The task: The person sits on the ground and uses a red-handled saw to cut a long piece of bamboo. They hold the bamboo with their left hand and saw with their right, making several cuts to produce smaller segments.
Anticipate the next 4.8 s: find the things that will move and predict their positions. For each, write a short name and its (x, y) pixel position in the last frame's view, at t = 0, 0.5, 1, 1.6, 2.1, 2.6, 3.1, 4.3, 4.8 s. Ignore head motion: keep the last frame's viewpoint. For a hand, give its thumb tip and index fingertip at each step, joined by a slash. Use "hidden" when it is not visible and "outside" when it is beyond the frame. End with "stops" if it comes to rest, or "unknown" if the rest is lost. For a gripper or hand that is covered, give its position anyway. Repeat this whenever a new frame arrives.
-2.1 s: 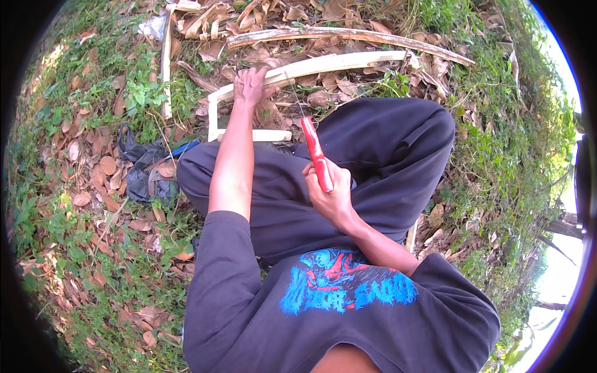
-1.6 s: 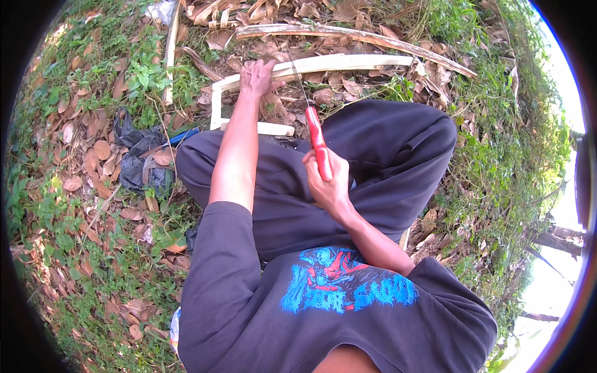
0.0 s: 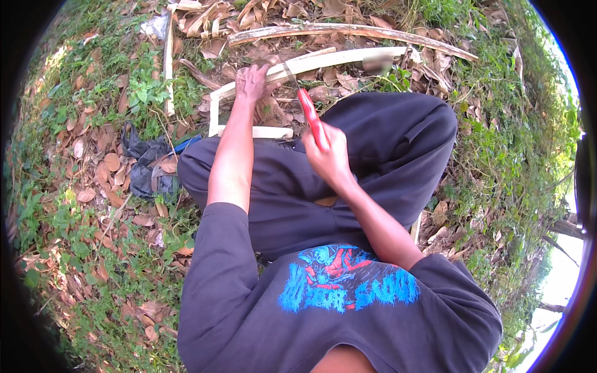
red-handled saw: (307, 104) (312, 125) (310, 112) (306, 134) (312, 119) (307, 123) (306, 119) (306, 114) hidden
long pale bent bamboo strip: (295, 67) (298, 67) (297, 65) (299, 66) (299, 63) (298, 64) (297, 64) (298, 65) (305, 59)
right hand: (308, 134)/(311, 140) (311, 162)/(314, 166) (312, 143)/(315, 150) (309, 171)/(308, 173) (317, 163)/(313, 164) (309, 160)/(306, 158) (308, 156)/(306, 158) (308, 152)/(305, 153) (304, 148)/(309, 153)

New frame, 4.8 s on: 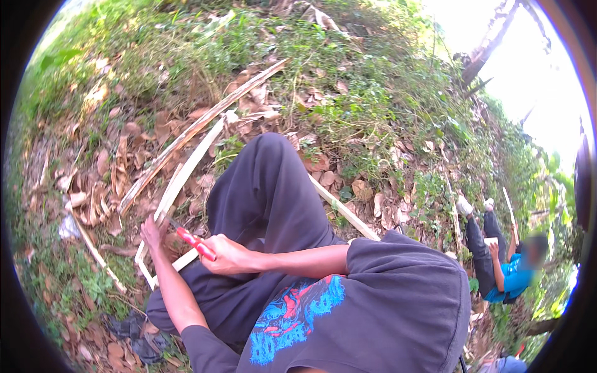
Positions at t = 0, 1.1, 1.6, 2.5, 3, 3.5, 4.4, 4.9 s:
red-handled saw: hidden (192, 228) (184, 229) (182, 245) (184, 232) (183, 232) (182, 227) (186, 219)
long pale bent bamboo strip: (175, 185) (173, 196) stops
left hand: (167, 222)/(153, 213) (174, 217)/(155, 213) (175, 215)/(160, 218) (176, 214)/(159, 215) (172, 210)/(159, 212) (175, 215)/(157, 213) stops
right hand: (204, 255)/(211, 255) (213, 248)/(214, 253) (204, 250)/(206, 256) (203, 268)/(205, 271) (206, 254)/(208, 259) (204, 255)/(206, 259) (202, 250)/(201, 253) (206, 236)/(208, 241)

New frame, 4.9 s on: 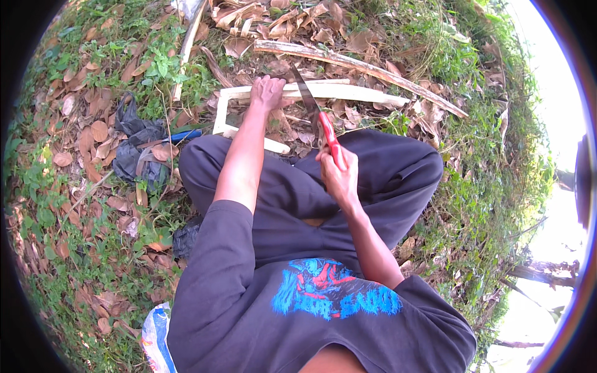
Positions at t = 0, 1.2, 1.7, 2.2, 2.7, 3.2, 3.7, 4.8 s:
red-handled saw: (326, 124) (320, 118) (321, 138) (318, 127) (324, 146) (326, 147) (321, 149) (328, 143)
right hand: (323, 154)/(318, 159) (318, 149)/(313, 152) (318, 171)/(313, 175) (316, 164)/(309, 165) (321, 182)/(315, 185) (324, 184)/(318, 186) (319, 185)/(312, 189) (322, 182)/(317, 183)

